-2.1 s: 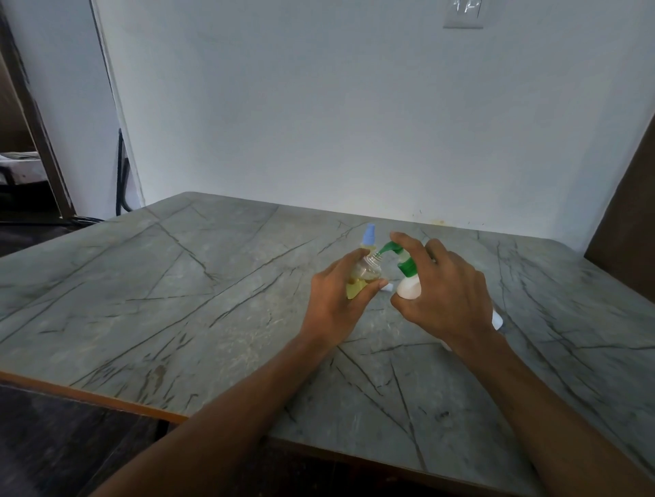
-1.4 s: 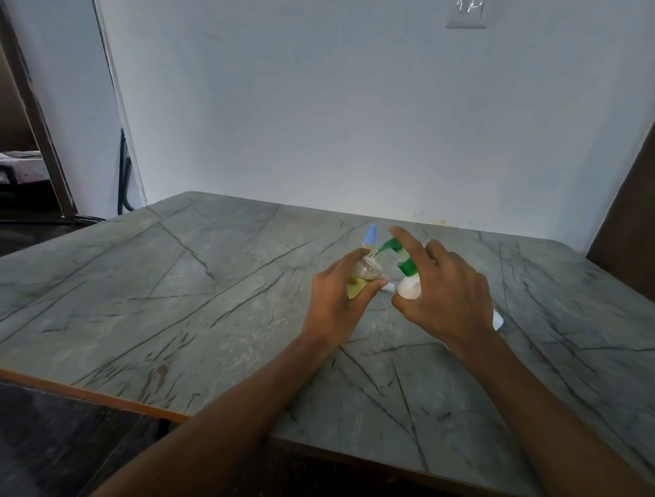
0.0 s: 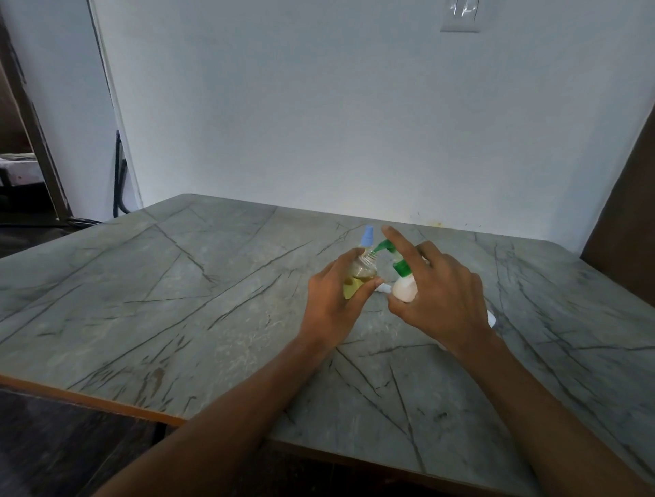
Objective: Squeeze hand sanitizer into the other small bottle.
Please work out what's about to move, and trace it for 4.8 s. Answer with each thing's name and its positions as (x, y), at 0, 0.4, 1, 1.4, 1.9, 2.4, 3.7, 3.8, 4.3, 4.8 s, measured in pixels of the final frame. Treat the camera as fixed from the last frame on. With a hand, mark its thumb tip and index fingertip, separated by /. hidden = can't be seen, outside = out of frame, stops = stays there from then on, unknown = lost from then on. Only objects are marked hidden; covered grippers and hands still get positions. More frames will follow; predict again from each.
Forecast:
right hand: (387, 296)/(395, 226) (389, 300)/(392, 235) (388, 298)/(395, 238) (390, 298)/(395, 231) (389, 299)/(398, 242) (389, 294)/(396, 223) (390, 294)/(397, 226) (391, 294)/(397, 224) (387, 297)/(397, 239) (386, 296)/(399, 243)

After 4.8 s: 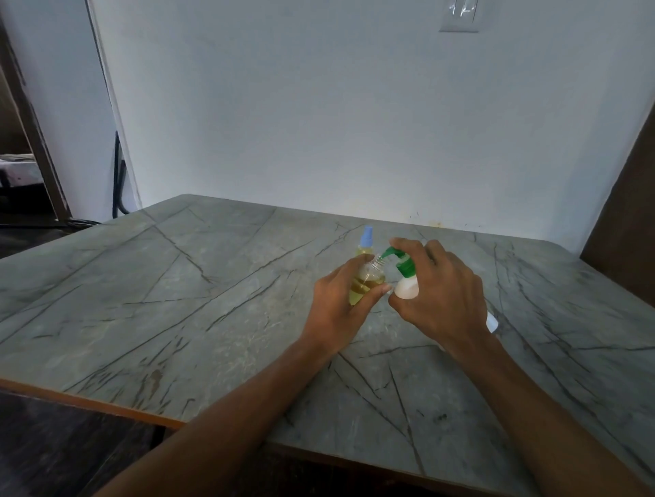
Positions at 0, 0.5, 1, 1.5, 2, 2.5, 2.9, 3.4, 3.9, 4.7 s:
right hand: (385, 297)/(398, 243) (385, 298)/(392, 231) (388, 297)/(399, 243) (387, 297)/(394, 237) (392, 301)/(393, 234) (392, 300)/(401, 246) (395, 299)/(399, 230) (395, 301)/(400, 236) (389, 295)/(404, 243) (392, 302)/(401, 235)

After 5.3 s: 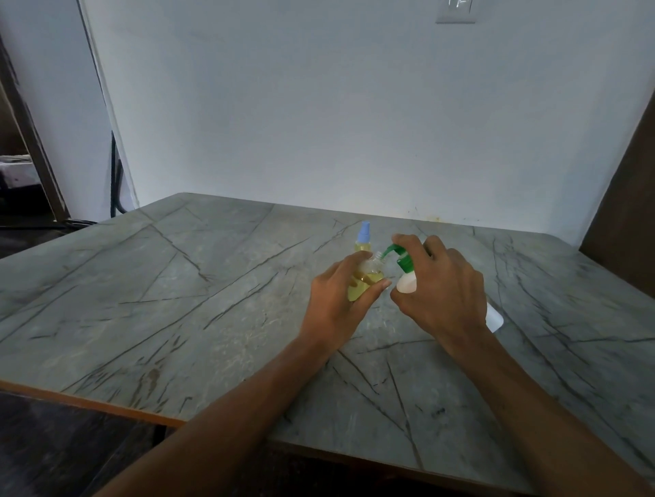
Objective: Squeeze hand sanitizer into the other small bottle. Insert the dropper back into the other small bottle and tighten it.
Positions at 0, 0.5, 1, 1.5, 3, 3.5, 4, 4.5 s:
small clear bottle of yellow liquid: (362, 279) (359, 276) (362, 279) (360, 276) (340, 269) (342, 269) (341, 267) (335, 267)
white Dettol bottle with green pump: (441, 304) (440, 304) (442, 306) (439, 304) (464, 256) (455, 251) (456, 257) (456, 257)
left hand: (390, 282)/(370, 251) (385, 278)/(363, 248) (389, 280)/(366, 254) (385, 276)/(363, 249) (362, 262)/(340, 248) (364, 263)/(343, 248) (364, 262)/(341, 244) (358, 261)/(327, 244)
right hand: (391, 293)/(402, 240) (391, 296)/(397, 225) (393, 294)/(400, 239) (389, 292)/(399, 231) (433, 251)/(487, 221) (430, 248)/(482, 224) (426, 250)/(495, 219) (362, 290)/(368, 265)

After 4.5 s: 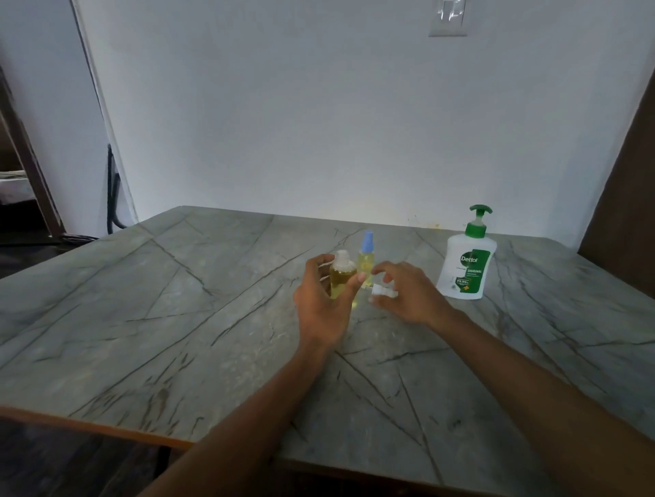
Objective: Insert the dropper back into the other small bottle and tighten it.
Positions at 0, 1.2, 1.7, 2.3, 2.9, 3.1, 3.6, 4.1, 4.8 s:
white dropper cap with tube: (384, 291) (406, 213) (371, 230) (357, 251) stops
left hand: (365, 273)/(333, 256) (371, 278)/(349, 260) stops
right hand: (368, 301)/(372, 275) (408, 221)/(396, 211) (374, 242)/(365, 230) (365, 258)/(351, 254) (357, 260)/(345, 244) (352, 258)/(355, 254) (362, 256)/(349, 249) (352, 270)/(340, 255) (351, 260)/(354, 254)

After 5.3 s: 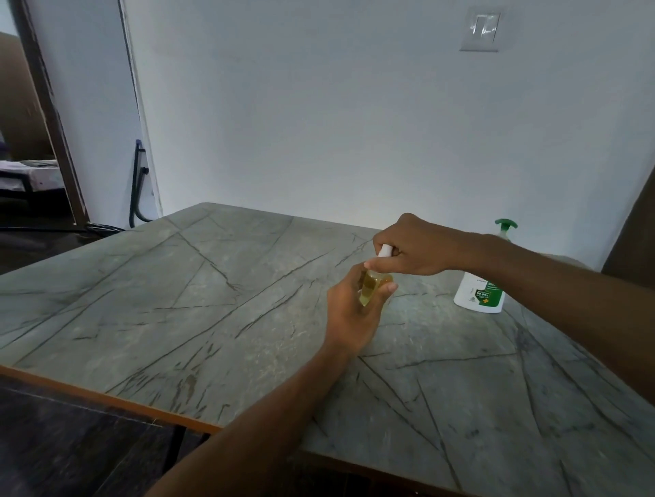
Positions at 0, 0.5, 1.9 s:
small clear bottle of yellow liquid: (372, 287) (349, 264) (321, 262)
white Dettol bottle with green pump: (483, 284) (483, 284) (471, 273)
white dropper cap with tube: (385, 253) (352, 232) (323, 237)
left hand: (394, 278)/(380, 265) (366, 252)/(350, 242) (333, 260)/(320, 247)
right hand: (364, 262)/(391, 264) (396, 227)/(410, 243) (462, 294)/(467, 273)

